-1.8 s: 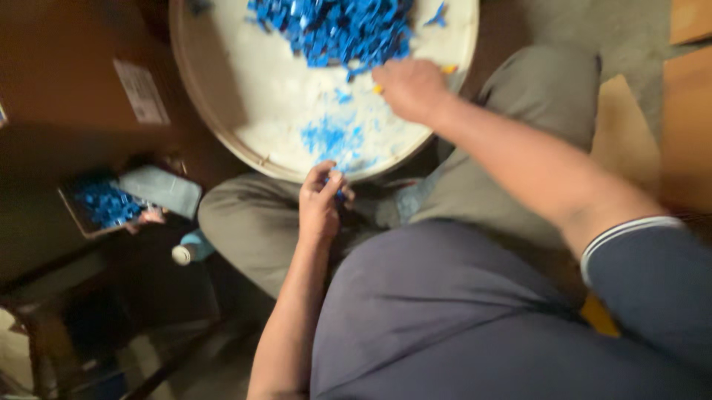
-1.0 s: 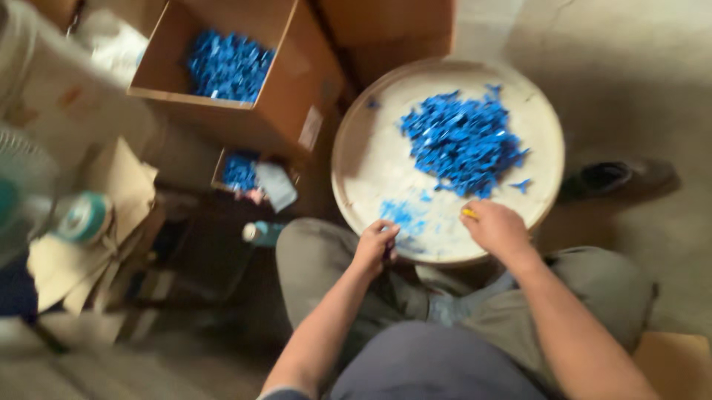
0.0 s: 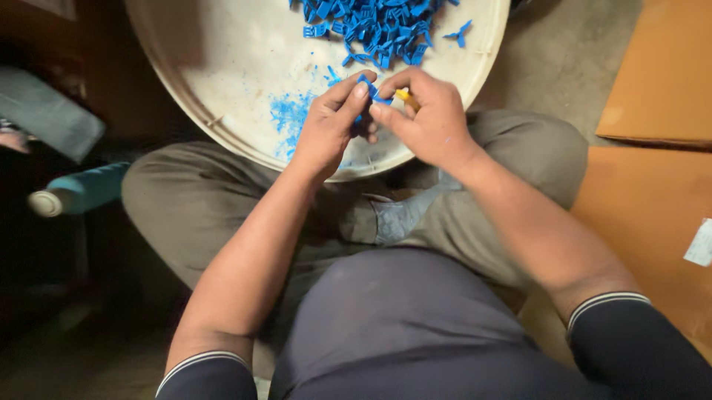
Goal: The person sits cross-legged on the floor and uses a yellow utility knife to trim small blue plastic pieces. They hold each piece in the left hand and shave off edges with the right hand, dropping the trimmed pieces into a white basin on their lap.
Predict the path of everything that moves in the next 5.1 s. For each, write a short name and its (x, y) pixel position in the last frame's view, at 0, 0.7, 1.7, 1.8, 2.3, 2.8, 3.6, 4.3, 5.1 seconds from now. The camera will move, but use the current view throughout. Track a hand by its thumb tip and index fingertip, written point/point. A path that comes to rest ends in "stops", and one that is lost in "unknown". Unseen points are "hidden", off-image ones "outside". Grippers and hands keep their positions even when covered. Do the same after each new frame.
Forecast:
yellow utility knife: (406, 98) (421, 94) (407, 119) (406, 120) (417, 104) (414, 94) (409, 115) (408, 112) (429, 93)
blue three-pronged plastic piece: (373, 93) (389, 106) (393, 120) (391, 120) (378, 110) (384, 95) (392, 111) (395, 117) (387, 105)
left hand: (362, 87)/(376, 77) (378, 102)/(386, 109) (386, 116)/(392, 125) (385, 115)/(392, 124) (383, 113)/(390, 106) (377, 96)/(388, 100) (383, 107)/(392, 113) (387, 114)/(396, 117) (375, 96)/(392, 96)
right hand: (378, 110)/(389, 95) (397, 109)/(403, 93) (373, 139)/(413, 125) (374, 136)/(414, 127) (393, 109)/(404, 111) (381, 124)/(401, 92) (377, 125)/(414, 118) (374, 133)/(411, 116) (402, 99)/(411, 98)

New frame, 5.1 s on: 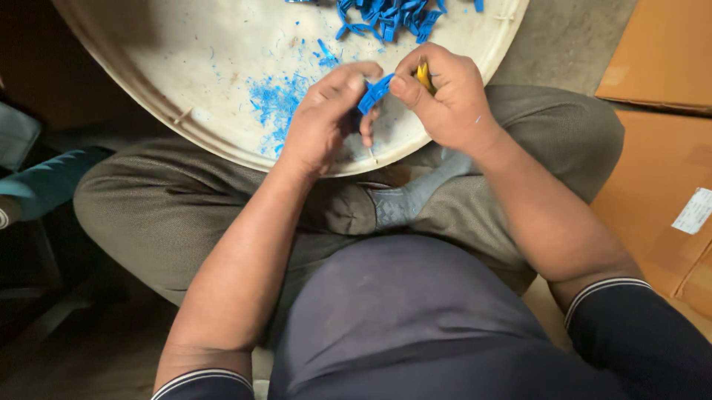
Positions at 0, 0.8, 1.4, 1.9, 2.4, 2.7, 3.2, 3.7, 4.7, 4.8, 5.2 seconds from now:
yellow utility knife: (424, 76) (402, 92) (439, 81) (441, 83) (445, 82) (449, 79) (409, 110) (411, 73) (417, 64) (389, 64) (373, 76)
blue three-pronged plastic piece: (375, 93) (386, 88) (376, 80) (378, 83) (379, 83) (377, 83) (382, 109) (370, 78) (325, 75) (318, 73) (312, 84)
blue three-pronged plastic piece: (353, 28) (353, 28) (353, 28) (353, 28) (353, 28) (353, 28) (353, 28) (353, 28) (353, 28) (353, 28) (367, 57)
left hand: (361, 83)/(381, 79) (376, 89)/(381, 80) (374, 87)/(374, 78) (375, 90)/(373, 80) (376, 92)/(374, 82) (375, 91)/(373, 83) (376, 92)/(386, 91) (376, 95)/(377, 64) (351, 72)/(338, 66) (338, 65)/(333, 67) (279, 58)/(342, 55)
right hand: (393, 85)/(403, 81) (366, 123)/(403, 93) (372, 115)/(405, 84) (377, 118)/(409, 89) (381, 116)/(411, 100) (381, 117)/(411, 99) (386, 114)/(391, 97) (402, 78)/(396, 64) (392, 69)/(396, 37) (375, 70)/(375, 31) (373, 86)/(374, 73)

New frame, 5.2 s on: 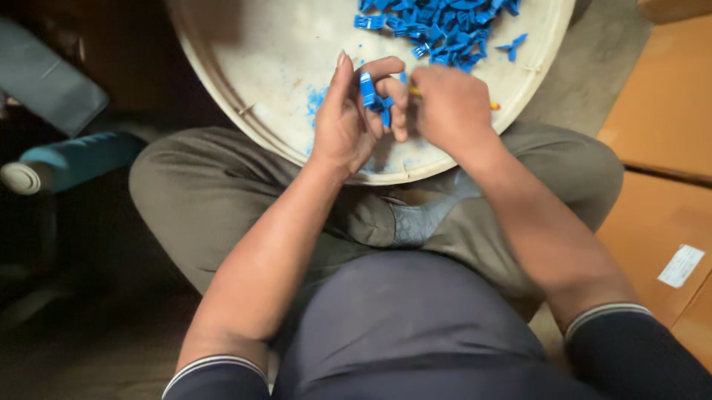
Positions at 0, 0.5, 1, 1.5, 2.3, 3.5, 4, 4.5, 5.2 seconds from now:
yellow utility knife: (418, 92) (444, 111) (450, 130) (453, 93) (454, 117) (458, 110) (458, 91) (448, 111) (449, 107)
blue three-pronged plastic piece: (368, 90) (369, 84) (383, 105) (386, 107) (396, 115) (383, 112) (385, 105) stops
blue three-pronged plastic piece: (422, 75) (428, 104) (428, 97) (427, 99) (438, 121) (418, 104) (428, 102) (429, 114) (432, 112)
small blue plastic piece: (385, 109) (391, 120) (397, 131) hidden hidden hidden hidden hidden (399, 133)
left hand: (344, 63)/(399, 68) (391, 74)/(384, 93) (414, 92)/(420, 101) (422, 102)/(432, 103) (432, 117)/(437, 126) (423, 106)/(427, 95) (419, 104)/(426, 107) (420, 106)/(426, 110) (423, 108)/(433, 111)
right hand: (416, 102)/(419, 90) (427, 119)/(441, 109) (435, 116)/(441, 110) (453, 99)/(446, 85) (420, 136)/(462, 125) (432, 112)/(439, 113) (422, 125)/(455, 97) (413, 127)/(454, 114) (414, 132)/(453, 117)

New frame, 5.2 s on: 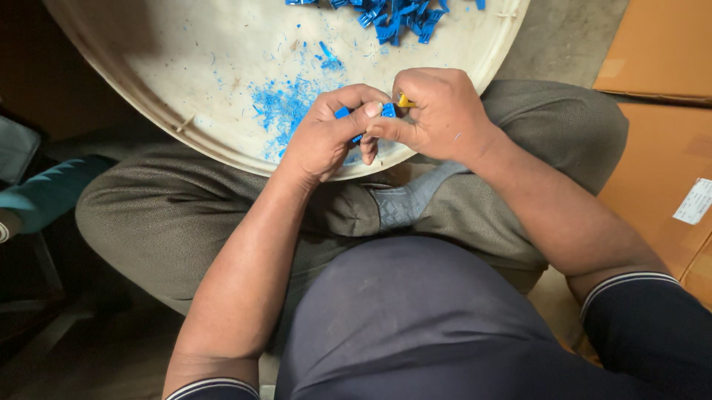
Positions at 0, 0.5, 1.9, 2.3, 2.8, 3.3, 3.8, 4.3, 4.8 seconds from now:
yellow utility knife: (405, 101) (405, 102) (402, 86) (401, 98) (406, 104) (438, 82) (442, 85) (444, 84) (416, 96)
blue three-pronged plastic piece: (387, 110) (388, 110) (381, 84) (385, 89) (381, 83) (375, 85) (378, 88) (376, 88) (384, 118)
left hand: (377, 107)/(390, 107) (376, 107)/(389, 108) (372, 88)/(378, 80) (376, 91)/(381, 82) (374, 90)/(377, 80) (370, 94)/(369, 82) (372, 97)/(372, 85) (371, 96)/(372, 84) (378, 101)/(386, 90)
right hand: (371, 135)/(412, 110) (369, 133)/(410, 108) (368, 124)/(401, 90) (369, 122)/(408, 100) (370, 120)/(409, 104) (374, 121)/(407, 90) (379, 122)/(410, 102) (376, 125)/(412, 99) (385, 106)/(400, 95)

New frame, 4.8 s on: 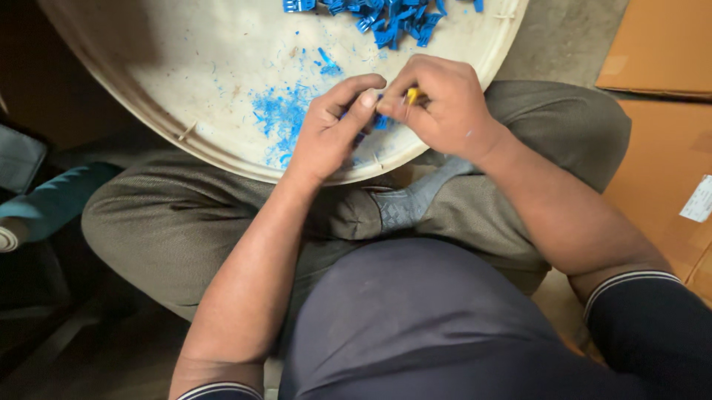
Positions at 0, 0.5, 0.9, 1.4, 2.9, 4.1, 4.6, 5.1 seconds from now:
yellow utility knife: (413, 96) (399, 79) (392, 93) (393, 94) (389, 85) (422, 65) (415, 79) (384, 115)
blue three-pronged plastic piece: (382, 118) (375, 88) (368, 80) (374, 85) (373, 81) hidden hidden hidden
blue three-pronged plastic piece: hidden hidden hidden hidden hidden (372, 43) (366, 40) (368, 104)
left hand: (375, 101)/(384, 89) (376, 109)/(375, 82) (375, 99)/(366, 68) (378, 104)/(369, 74) (380, 101)/(370, 77) (363, 87)/(364, 72) (344, 74)/(330, 47) (346, 70)/(341, 61)
right hand: (382, 106)/(397, 95) (393, 84)/(387, 70) (391, 97)/(384, 86) (386, 99)/(387, 89) (393, 87)/(388, 81) (392, 76)/(400, 61) (383, 85)/(367, 64) (387, 106)/(374, 96)

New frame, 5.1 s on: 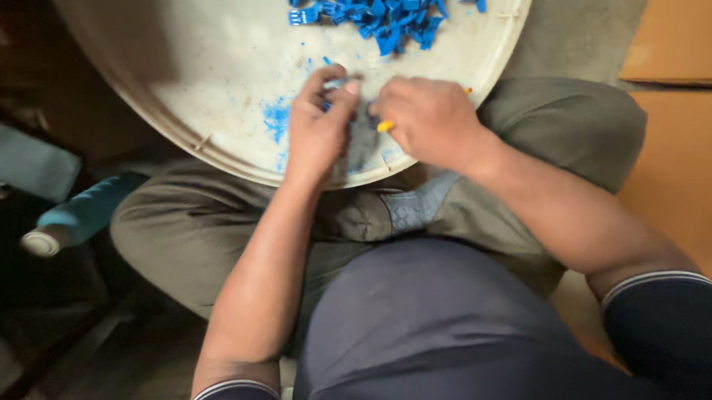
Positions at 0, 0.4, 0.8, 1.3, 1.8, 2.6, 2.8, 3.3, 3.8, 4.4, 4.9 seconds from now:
yellow utility knife: (388, 126) (403, 95) (421, 94) (410, 97) (409, 112) (409, 112) (409, 117) (419, 86) (400, 103) (403, 116) (434, 91)
blue three-pronged plastic piece: (373, 116) (384, 113) (388, 108) (385, 110) (394, 117) (395, 120) (393, 116) (385, 107) (385, 101) (387, 105) (377, 98)
left hand: (352, 85)/(348, 77) (356, 90)/(346, 70) (389, 115)/(390, 106) (375, 112)/(384, 113) (382, 116)/(389, 120) (381, 116)/(393, 119) (378, 116)/(389, 118) (369, 103)/(382, 94) (373, 105)/(378, 97) (376, 107)/(379, 98) (372, 106)/(372, 97)
right hand: (391, 117)/(378, 108) (403, 106)/(397, 94) (399, 106)/(404, 93) (389, 114)/(394, 96) (378, 137)/(418, 113) (375, 142)/(422, 118) (372, 138)/(416, 121) (389, 103)/(401, 91) (372, 139)/(402, 107) (372, 136)/(410, 119) (377, 134)/(402, 101)

